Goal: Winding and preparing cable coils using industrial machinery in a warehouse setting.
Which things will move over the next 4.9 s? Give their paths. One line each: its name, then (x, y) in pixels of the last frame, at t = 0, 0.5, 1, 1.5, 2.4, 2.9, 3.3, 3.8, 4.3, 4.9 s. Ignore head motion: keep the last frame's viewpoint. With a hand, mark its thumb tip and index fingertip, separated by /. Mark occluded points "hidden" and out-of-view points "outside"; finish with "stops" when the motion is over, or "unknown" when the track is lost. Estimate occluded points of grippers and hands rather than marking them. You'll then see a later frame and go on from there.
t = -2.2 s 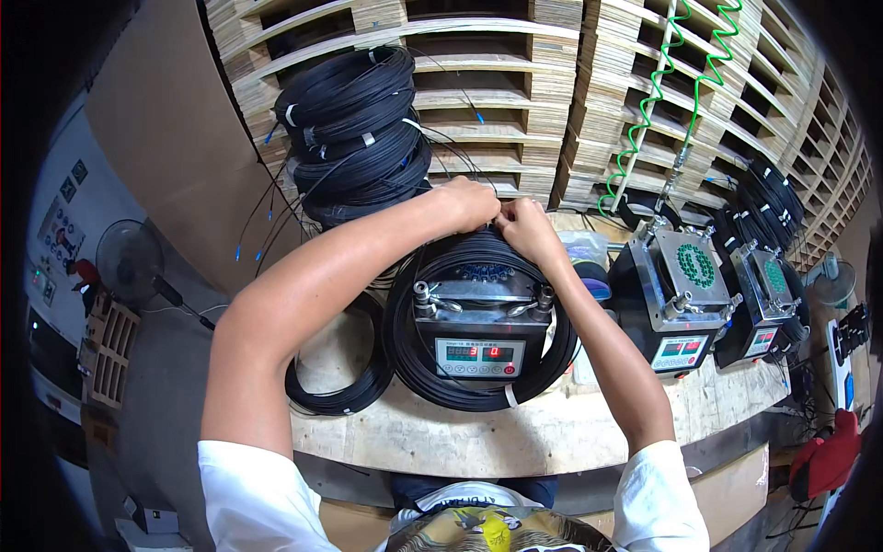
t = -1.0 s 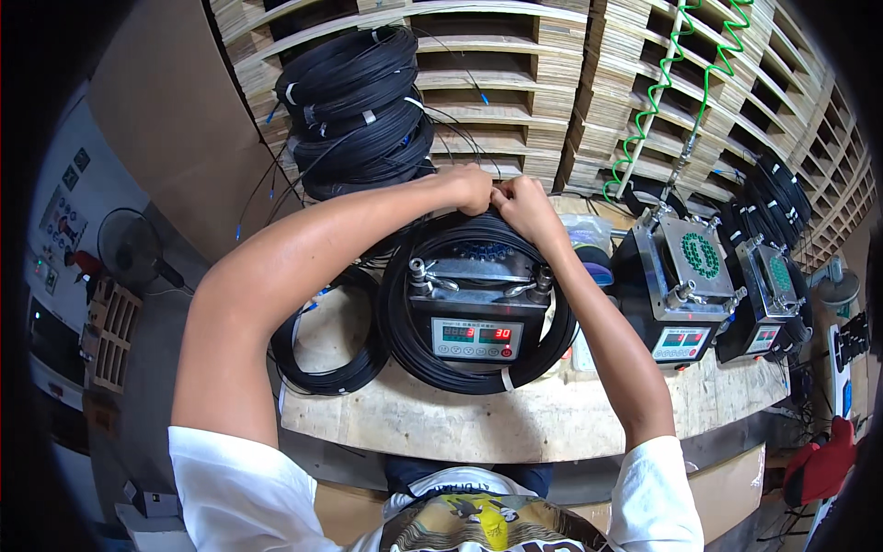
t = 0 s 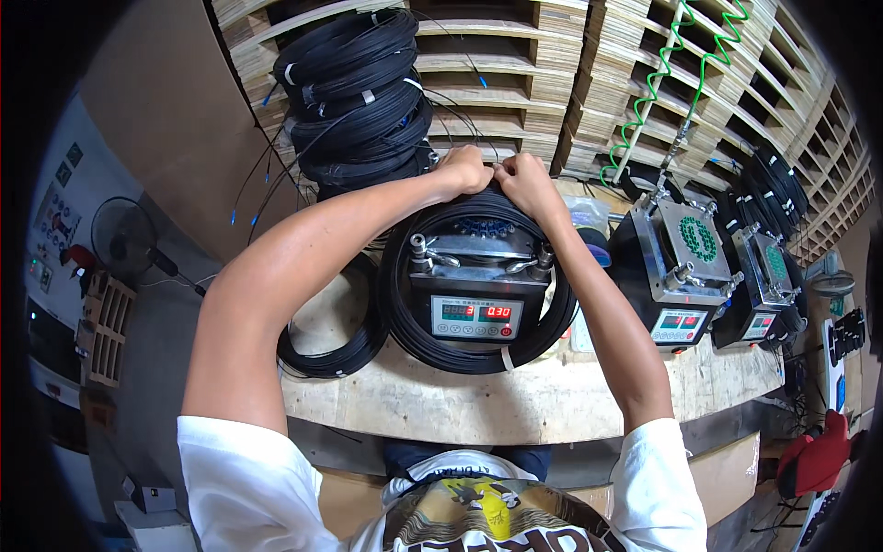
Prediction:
left hand: (493, 170)/(473, 164) (492, 175)/(464, 179) (497, 169)/(468, 182) (495, 172)/(468, 182) (477, 157)/(479, 176) (476, 167)/(475, 167) (488, 165)/(485, 174) (484, 162)/(485, 170) (489, 158)/(490, 173) (480, 164)/(489, 156)
right hand: (498, 165)/(506, 171) (494, 167)/(501, 176) (496, 170)/(502, 176) (496, 173)/(501, 176) (489, 160)/(492, 169) (494, 161)/(496, 173) (490, 170)/(495, 175) (505, 162)/(510, 164) (494, 166)/(500, 167) (520, 183)/(508, 163)

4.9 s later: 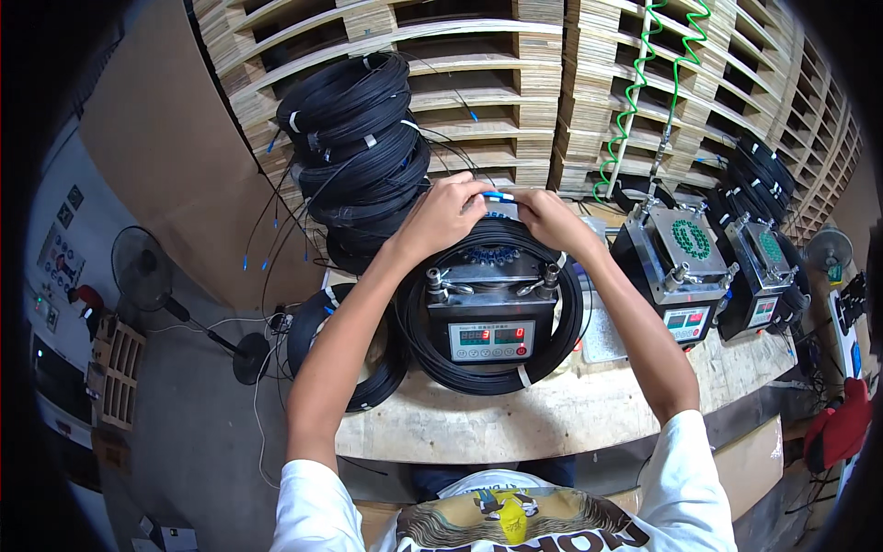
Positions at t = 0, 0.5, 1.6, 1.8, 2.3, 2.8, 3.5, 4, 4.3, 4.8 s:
black cable coil with blue connectors: (493, 305) (492, 305) (493, 307) (493, 308) (489, 282) (485, 441) stops
square metal fixture plate with blue ring: (493, 255) (493, 255) (493, 255) (493, 255) (493, 255) (493, 255) (493, 255) (493, 255) (489, 242) (486, 189)
left hand: (486, 197)/(493, 188) (468, 185)/(466, 181) (475, 254)/(487, 212) (468, 250)/(488, 207) (454, 209)/(483, 156) (457, 378)/(482, 345) (463, 394)/(460, 374) (449, 376)/(439, 362) (440, 246)/(447, 242) (455, 226)/(458, 191)
right hand: (523, 210)/(510, 193) (507, 202)/(490, 194) (528, 257)/(506, 206) (533, 249)/(505, 206) (540, 202)/(502, 155) (520, 377)/(494, 348) (501, 393)/(499, 375) (520, 381)/(513, 360) (551, 218)/(553, 217) (542, 151)/(548, 161)

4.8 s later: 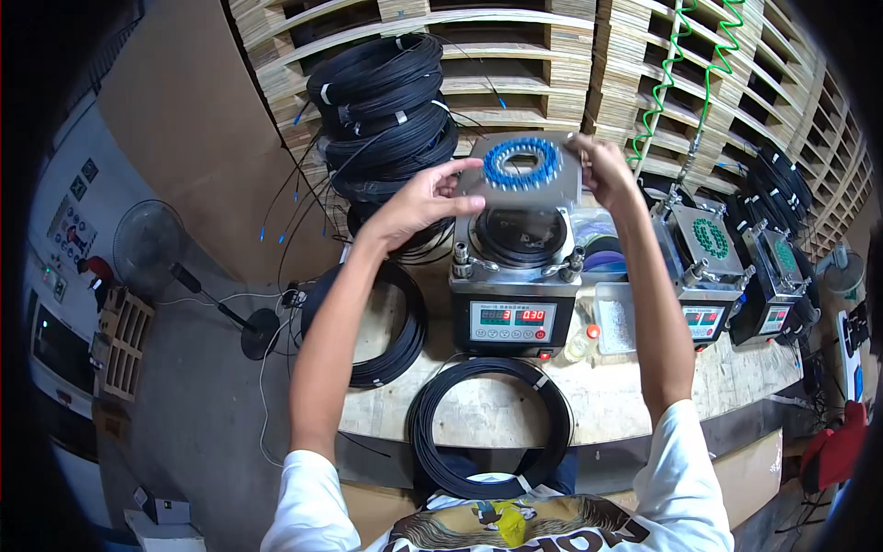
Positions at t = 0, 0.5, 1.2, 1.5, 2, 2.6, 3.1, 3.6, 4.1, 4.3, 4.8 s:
square metal fixture plate with blue ring: (520, 166) (490, 171) (470, 165) (476, 163) (453, 162) (438, 165) (458, 167) (464, 167) stops
metal spray gun on green hose: (687, 166) (687, 166) (687, 166) (687, 166) (692, 167) (666, 156) (640, 191) (613, 244) (612, 247) (530, 209) (589, 198)
left hand: (484, 202)/(488, 170) (464, 210)/(461, 210) (462, 212)/(457, 210) (462, 214)/(462, 212) (433, 206)/(429, 215) (425, 213)/(420, 220) (452, 212)/(443, 220) (461, 210)/(451, 218) stops
right hand: (571, 138)/(576, 149) (520, 127)/(525, 141) (479, 110)/(495, 131) (486, 108)/(501, 135) (680, 149)/(685, 154) (660, 146)/(668, 143) (652, 162)/(636, 135) (627, 216)/(631, 182) (626, 220)/(630, 199) (566, 176)/(569, 150) (610, 160)/(604, 150)

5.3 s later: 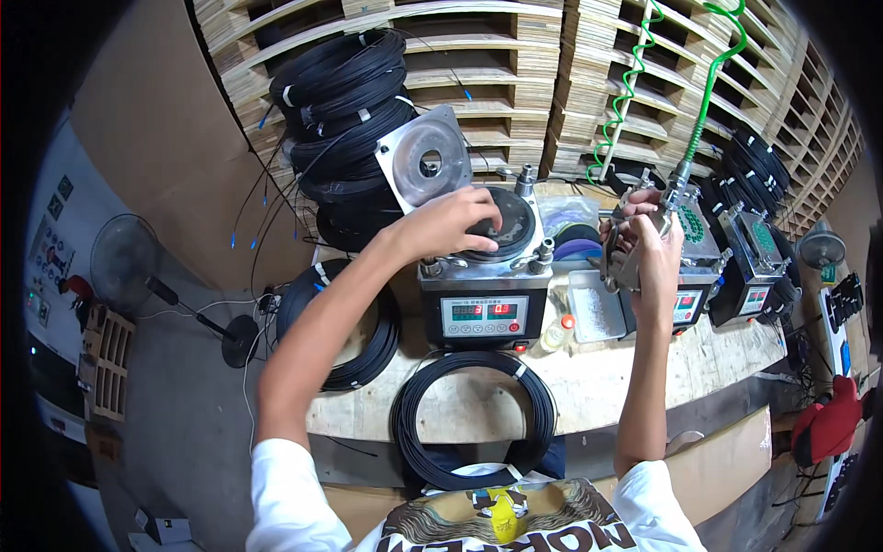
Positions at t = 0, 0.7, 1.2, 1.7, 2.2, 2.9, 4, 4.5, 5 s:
square metal fixture plate with blue ring: (428, 163) (428, 163) (428, 163) (428, 163) (428, 163) (428, 163) (413, 162) stops
metal spray gun on green hose: (635, 246) (653, 261) (584, 241) (616, 257) (609, 237) (649, 264) (695, 156) (680, 140) (662, 162)
round black polishing pad: (497, 219) (493, 188) (479, 181) (476, 180) (471, 174) (492, 219) stops
left hand: (498, 248)/(497, 229) (479, 216)/(503, 184) (470, 199)/(470, 185) (467, 195)/(467, 183) (461, 187)/(460, 177) (476, 244)/(496, 222) (390, 189)/(367, 176) (391, 197)/(386, 189) (412, 209)/(402, 211)
right hand: (638, 210)/(635, 201) (614, 210)/(612, 199) (585, 185)/(585, 176) (620, 201)/(621, 188) (609, 162)/(611, 150) (642, 216)/(638, 204) (643, 115)/(645, 128) (653, 120)/(665, 124) (650, 152)/(650, 143)

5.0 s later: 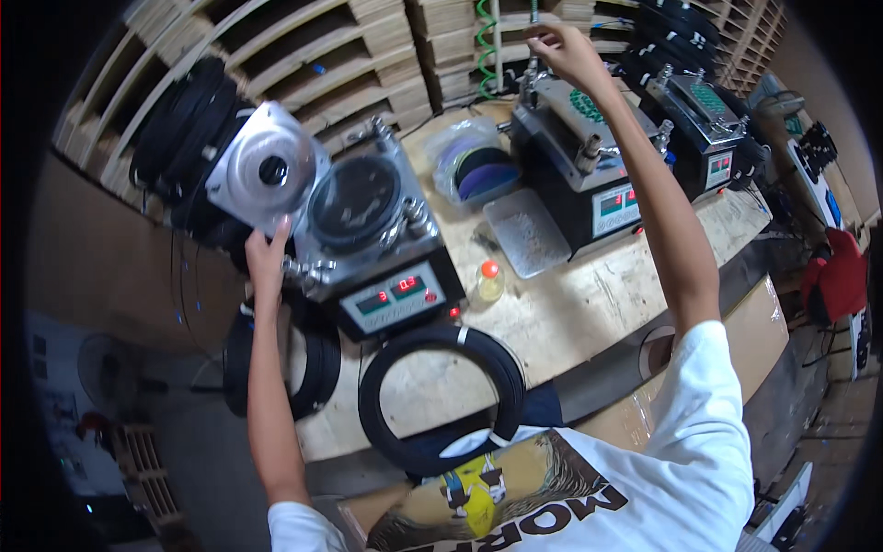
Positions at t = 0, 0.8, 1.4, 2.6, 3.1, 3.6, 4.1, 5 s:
square metal fixture plate with blue ring: (272, 170) (284, 158) (290, 160) (281, 162) (273, 164) (282, 166) (281, 178) (340, 167)
small clear bottle with orange cap: (490, 282) (510, 252) (356, 199) (459, 183) (488, 265) (486, 273) stops
left hand: (290, 216)/(287, 220) (303, 203)/(302, 208) (304, 200)/(301, 221) (299, 206)/(297, 220) (289, 207)/(290, 225) (302, 208)/(300, 228) (306, 217)/(302, 207) (302, 191)/(292, 176)
right hand: (529, 39)/(527, 30) (505, 262)/(525, 225) (395, 187)/(351, 176) (464, 190)/(470, 131) (486, 281)/(493, 244) (384, 146)/(380, 129) (233, 143)/(275, 140) (389, 143)/(391, 125)

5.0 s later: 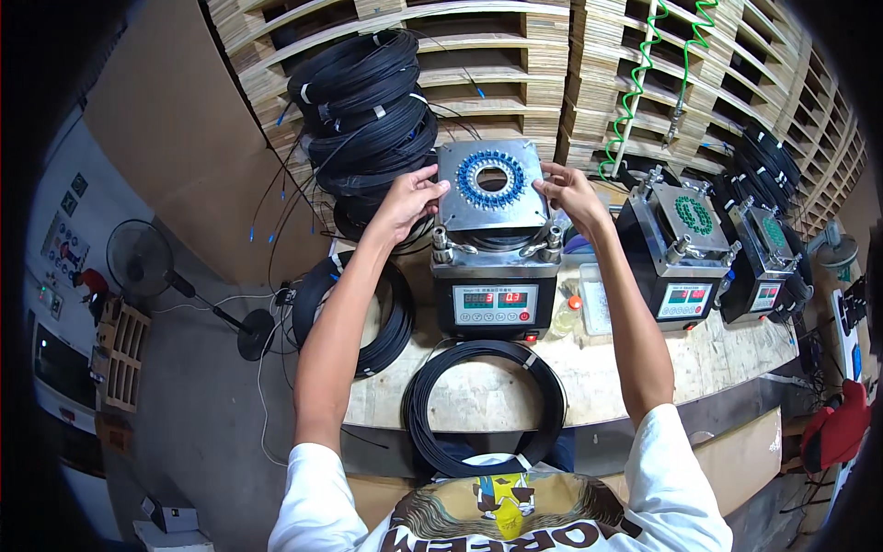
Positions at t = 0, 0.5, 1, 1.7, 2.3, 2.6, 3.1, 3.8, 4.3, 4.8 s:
black cable coil with blue connectors: (484, 410) (484, 410) (484, 410) (484, 410) (483, 412) (481, 423) (479, 425) (484, 423) (488, 417) (503, 412)
square metal fixture plate with blue ring: (491, 181) (493, 199) stops
left hand: (453, 184)/(440, 169) (459, 203)/(447, 188) (458, 204)/(452, 194) (423, 222)/(419, 210) (456, 369)/(445, 351) (452, 361)/(447, 351) (424, 351)/(432, 336) (490, 325)/(486, 343) (503, 330)/(505, 307) (468, 319)/(482, 327)
right hand: (536, 181)/(537, 168) (536, 201)/(542, 188) (537, 204)/(541, 195) (566, 225)/(566, 217) (523, 375)/(534, 349) (516, 362)/(524, 351) (505, 348)/(504, 340) (499, 322)/(488, 311) (501, 330)/(494, 332) (521, 333)/(517, 322)

